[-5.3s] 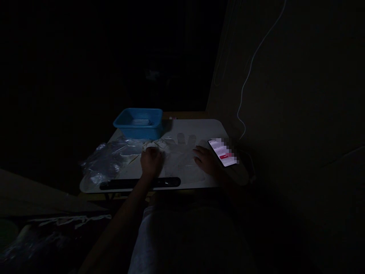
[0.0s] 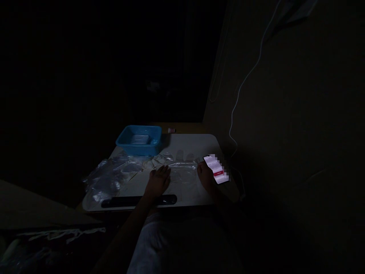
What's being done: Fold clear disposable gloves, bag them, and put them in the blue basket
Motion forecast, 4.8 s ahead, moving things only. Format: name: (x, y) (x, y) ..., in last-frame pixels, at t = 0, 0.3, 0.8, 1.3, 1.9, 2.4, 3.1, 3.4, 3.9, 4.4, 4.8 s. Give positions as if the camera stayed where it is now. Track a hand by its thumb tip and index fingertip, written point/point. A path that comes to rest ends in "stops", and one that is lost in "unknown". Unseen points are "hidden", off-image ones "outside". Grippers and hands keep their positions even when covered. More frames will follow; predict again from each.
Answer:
left hand: (168, 178)/(171, 170) (168, 177)/(171, 170) (169, 178)/(171, 169) (169, 178)/(172, 170) (171, 177)/(175, 167) (185, 181)/(186, 173) (186, 180)/(188, 172) (186, 180)/(187, 171) (186, 180)/(186, 170) stops
right hand: (199, 167)/(197, 166) (200, 167)/(197, 161) (197, 170)/(192, 162) (195, 176)/(188, 176) (192, 179)/(184, 176) (191, 178)/(184, 172) (195, 163)/(189, 154) (194, 171)/(188, 161) (194, 171)/(190, 162) (196, 171)/(191, 165) (198, 171)/(192, 165)

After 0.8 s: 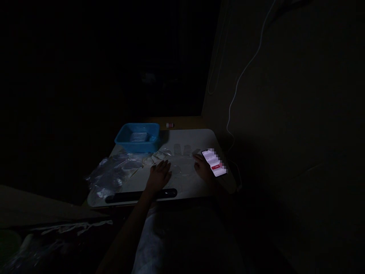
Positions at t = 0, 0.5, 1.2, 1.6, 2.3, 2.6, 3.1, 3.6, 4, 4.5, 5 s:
left hand: (170, 172)/(171, 164) (170, 172)/(172, 164) (172, 171)/(175, 161) (185, 174)/(186, 167) (186, 174)/(188, 166) (186, 174)/(187, 165) stops
right hand: (196, 164)/(192, 156) (194, 170)/(188, 170) (191, 173)/(184, 170) (191, 171)/(184, 166) (194, 157)/(188, 149) (193, 165)/(188, 156) (193, 165)/(189, 156) (196, 165)/(191, 159) stops

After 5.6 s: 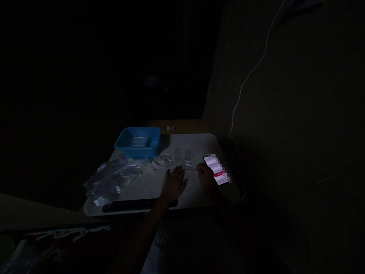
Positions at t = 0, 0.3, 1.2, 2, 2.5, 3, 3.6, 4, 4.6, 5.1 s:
clear disposable plastic glove: (185, 171) (184, 171) (185, 171) (186, 171) (186, 171) (184, 172) (184, 173) (185, 174) (186, 182) (188, 183)
right hand: (201, 170)/(194, 168) (197, 172)/(191, 165) (191, 170)/(190, 164) (197, 167)/(193, 162) (195, 171)/(190, 167) (195, 171)/(190, 167) (197, 171)/(191, 164) (197, 181)/(190, 175) (198, 208)/(194, 196) (202, 198)/(197, 188)

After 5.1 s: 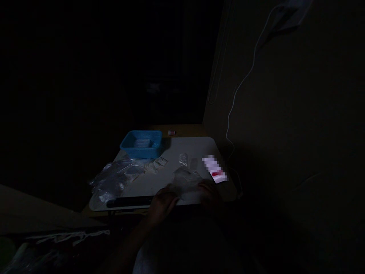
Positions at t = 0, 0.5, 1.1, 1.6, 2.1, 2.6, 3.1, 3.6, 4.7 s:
left hand: (177, 198)/(179, 197) (174, 192)/(178, 186) (177, 179)/(179, 177) (175, 174)/(178, 166) (171, 192)/(179, 183) (175, 196)/(180, 193) (176, 198)/(180, 192) (176, 197)/(179, 179) (176, 192)/(177, 191)
right hand: (201, 197)/(196, 187) (197, 188)/(195, 189) (197, 189)/(194, 191) (197, 189)/(193, 189) (197, 189)/(194, 190) (197, 190)/(194, 190) (199, 187)/(196, 189) (199, 188)/(196, 189) (197, 183)/(195, 185)

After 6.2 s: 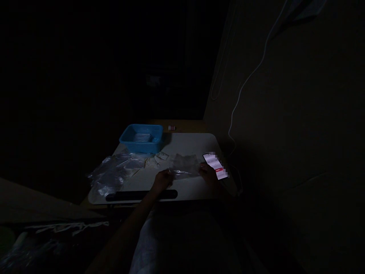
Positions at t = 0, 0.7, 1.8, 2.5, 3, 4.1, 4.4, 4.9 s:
clear disposable plastic glove: (185, 166) (186, 169) (187, 172) stops
left hand: (174, 175)/(172, 178) (173, 178)/(173, 175) (172, 177)/(171, 170) (182, 180)/(180, 168) (182, 180)/(180, 168) (178, 181)/(180, 169) (178, 180)/(178, 170) unknown
right hand: (199, 169)/(198, 166) (201, 173)/(198, 170) (202, 177)/(198, 175) (205, 180)/(202, 176) (203, 180)/(203, 173) (201, 183)/(198, 178) (201, 183)/(199, 177) (204, 185)/(201, 178)

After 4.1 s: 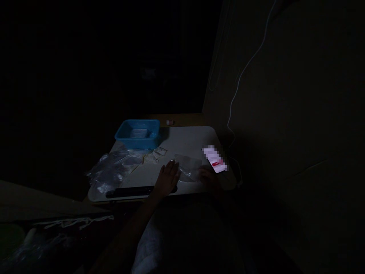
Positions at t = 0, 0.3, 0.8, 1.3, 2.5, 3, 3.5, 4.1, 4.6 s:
right hand: (200, 176)/(198, 172) (201, 176)/(198, 170) (203, 178)/(200, 171) (204, 179)/(201, 174) (201, 172)/(198, 169) (186, 170)/(183, 162) (187, 171)/(187, 161) (181, 170)/(181, 159) (184, 169)/(186, 158)

